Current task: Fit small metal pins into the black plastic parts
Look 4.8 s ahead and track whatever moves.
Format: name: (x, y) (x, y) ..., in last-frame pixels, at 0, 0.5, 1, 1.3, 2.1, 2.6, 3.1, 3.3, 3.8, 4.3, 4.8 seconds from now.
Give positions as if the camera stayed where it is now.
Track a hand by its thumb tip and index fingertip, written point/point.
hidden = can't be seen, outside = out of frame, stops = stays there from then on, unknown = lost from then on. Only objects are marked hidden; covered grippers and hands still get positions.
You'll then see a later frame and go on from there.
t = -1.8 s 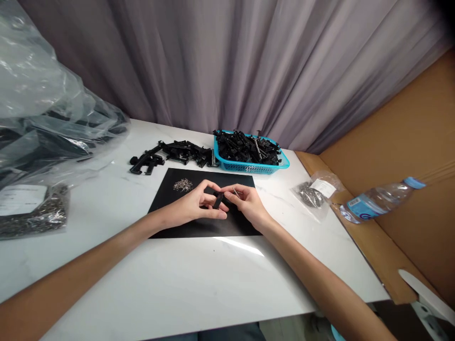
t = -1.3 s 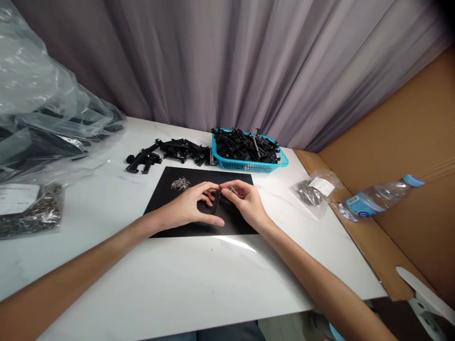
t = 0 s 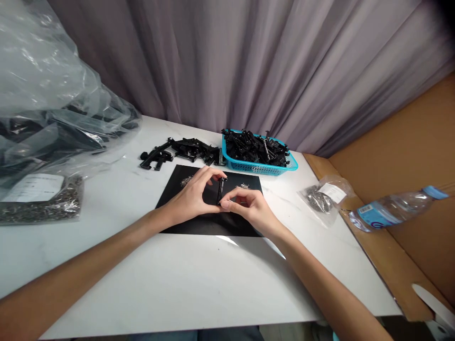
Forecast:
small flat metal tool: hidden hidden (235, 206) (234, 208) (226, 199) (224, 200) (224, 199) (226, 199) hidden hidden hidden
left hand: (226, 206)/(225, 181) (225, 205)/(225, 181) (223, 207)/(224, 187) (226, 210)/(224, 189) (229, 207)/(219, 181) (227, 206)/(213, 183) (226, 205)/(213, 183) (226, 206)/(213, 185) (228, 201)/(217, 178) (228, 205)/(219, 182) (228, 208)/(220, 185)
right hand: (222, 204)/(223, 206) (221, 205)/(221, 208) (221, 210)/(226, 210) (219, 213)/(225, 213) (236, 188)/(232, 195) (235, 192)/(229, 197) (235, 193)/(229, 197) (234, 193)/(229, 199) (253, 179)/(246, 187) (244, 193)/(241, 197) (252, 185)/(250, 188)

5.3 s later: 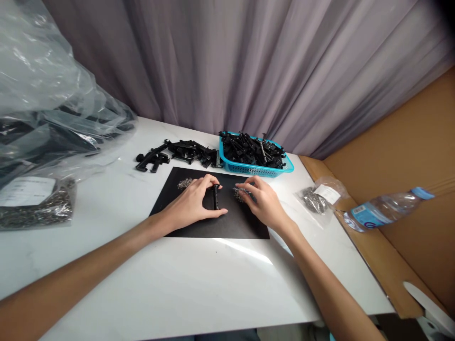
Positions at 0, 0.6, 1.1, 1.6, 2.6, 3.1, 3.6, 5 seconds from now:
black plastic part: (215, 197) (216, 198) (220, 204) (221, 205) (224, 208) (225, 208) (222, 209) (221, 210)
left hand: (226, 212)/(219, 189) (226, 213)/(219, 190) (231, 222)/(224, 196) (233, 224)/(225, 197) (236, 227)/(224, 198) (236, 225)/(225, 196) (231, 227)/(223, 201) (232, 228)/(223, 200)
right hand: (242, 191)/(236, 187) (241, 190)/(236, 193) (246, 190)/(243, 191) (240, 192)/(240, 194) (230, 196)/(228, 198) (232, 195)/(229, 197) (227, 202)/(223, 205) (228, 201)/(224, 197)

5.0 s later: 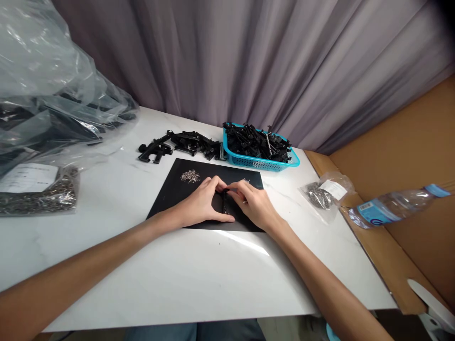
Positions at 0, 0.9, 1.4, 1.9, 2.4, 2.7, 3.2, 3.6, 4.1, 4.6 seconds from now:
right hand: (231, 193)/(227, 189) (235, 191)/(235, 192) (231, 192)/(232, 195) (230, 193)/(231, 196) (231, 190)/(232, 191) (232, 192)/(230, 192) (232, 195)/(227, 198) (233, 192)/(228, 194) (244, 178)/(240, 189) (237, 183)/(234, 189)

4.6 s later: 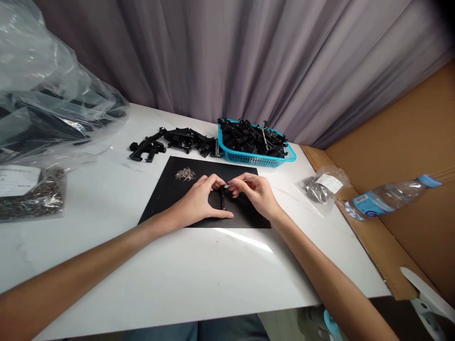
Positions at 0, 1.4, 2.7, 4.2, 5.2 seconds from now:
black plastic part: (223, 198) (254, 119) hidden hidden hidden
black plastic part: hidden hidden (157, 138) (198, 163) (215, 186)
small flat metal tool: (230, 187) hidden hidden (222, 203) hidden
left hand: (232, 217)/(224, 190) (148, 154)/(141, 149) (168, 142)/(160, 145) (202, 175)/(210, 151) (218, 201)/(222, 175)
right hand: (233, 180)/(231, 187) (260, 117)/(260, 121) (179, 191)/(172, 184) (223, 198)/(215, 199) (223, 189)/(220, 186)

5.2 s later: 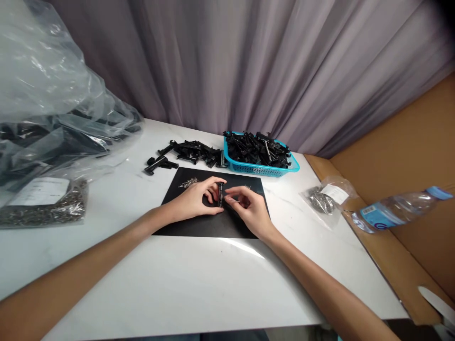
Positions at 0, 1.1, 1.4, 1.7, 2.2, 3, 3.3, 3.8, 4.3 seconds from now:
right hand: (229, 199)/(226, 195) (228, 200)/(228, 201) (227, 202)/(228, 204) (226, 205)/(226, 208) (225, 210)/(229, 209) (246, 184)/(236, 197) (237, 192)/(235, 201) (231, 197)/(229, 205) (232, 197)/(226, 206)

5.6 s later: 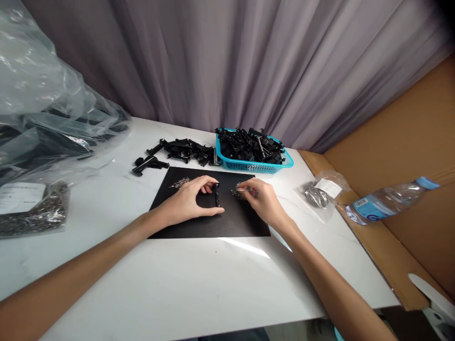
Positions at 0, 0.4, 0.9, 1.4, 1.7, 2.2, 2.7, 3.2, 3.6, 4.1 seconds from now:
black plastic part: (217, 195) (220, 202) (220, 202) (220, 205) (221, 205) (221, 205) (221, 206) stops
left hand: (223, 211)/(218, 186) (224, 220)/(224, 192) (225, 220)/(224, 193) (222, 222)/(225, 194) (223, 223)/(225, 195) (224, 224)/(227, 195) (225, 224)/(224, 197) (226, 224)/(223, 198) (226, 224)/(223, 199) (224, 223)/(224, 201)
right hand: (243, 190)/(238, 191) (233, 194)/(230, 194) (232, 195)/(233, 194) (235, 192)/(233, 194) (235, 195)/(234, 197) (233, 196)/(233, 199) (224, 195)/(223, 196) (226, 196)/(224, 199) (227, 196)/(223, 201) (228, 203)/(223, 207)

